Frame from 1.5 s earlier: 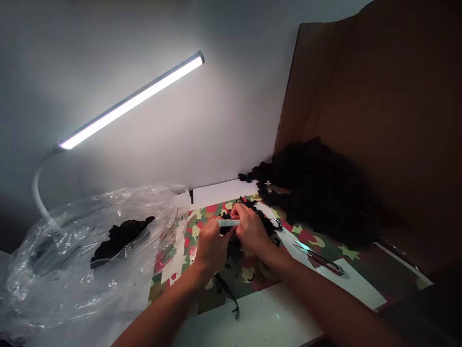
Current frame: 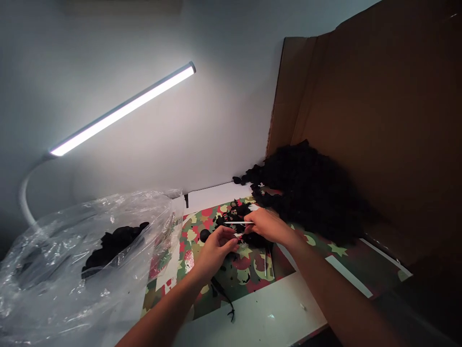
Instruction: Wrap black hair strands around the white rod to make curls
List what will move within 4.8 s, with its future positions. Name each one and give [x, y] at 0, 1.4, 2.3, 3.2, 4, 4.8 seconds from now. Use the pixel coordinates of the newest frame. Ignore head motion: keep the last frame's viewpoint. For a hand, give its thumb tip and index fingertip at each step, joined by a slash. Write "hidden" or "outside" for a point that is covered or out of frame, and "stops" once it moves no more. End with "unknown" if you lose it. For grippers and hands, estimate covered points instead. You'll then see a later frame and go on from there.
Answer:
white rod: [239, 223] [247, 235] hidden [231, 226] [230, 225] [247, 227]
small bunch of black hair strands: [235, 234] [226, 240] [230, 234] [230, 243] [228, 243] [226, 241]
left hand: [239, 238]/[235, 236] [224, 227]/[220, 222] [222, 224]/[221, 219] [229, 233]/[230, 233] [222, 222]/[217, 223] [215, 219]/[217, 221]
right hand: [250, 230]/[249, 233] [229, 229]/[230, 232] [242, 214]/[235, 216] [240, 226]/[235, 222] [222, 226]/[224, 227] [225, 225]/[226, 230]

